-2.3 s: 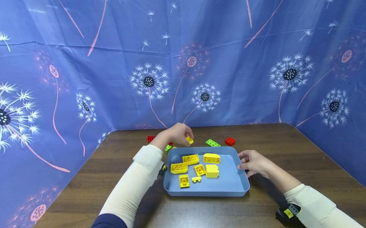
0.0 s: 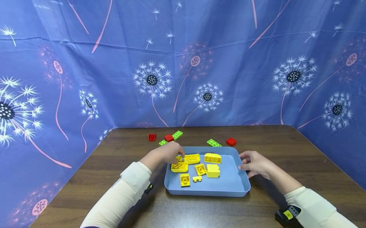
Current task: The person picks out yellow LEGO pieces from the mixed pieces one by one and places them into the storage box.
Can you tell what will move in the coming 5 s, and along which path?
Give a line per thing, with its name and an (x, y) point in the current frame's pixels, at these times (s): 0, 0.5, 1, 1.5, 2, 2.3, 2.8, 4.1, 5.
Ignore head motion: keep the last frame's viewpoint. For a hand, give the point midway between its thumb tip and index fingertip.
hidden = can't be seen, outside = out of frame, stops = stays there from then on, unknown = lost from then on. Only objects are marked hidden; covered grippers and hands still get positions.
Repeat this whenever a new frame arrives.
small yellow LEGO piece: hidden hidden hidden (177, 148) (177, 148) hidden hidden (174, 138) (188, 155)
left hand: (183, 161) (184, 162) (183, 155) (180, 145) (184, 152) (183, 151) (182, 150) (180, 145) (195, 163)

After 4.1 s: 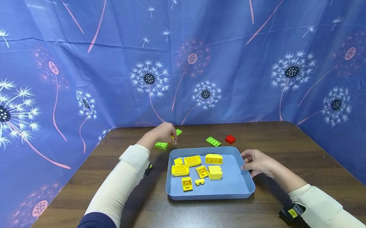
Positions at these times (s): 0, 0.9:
small yellow LEGO piece: (173, 137) (186, 153)
left hand: (179, 144) (193, 161)

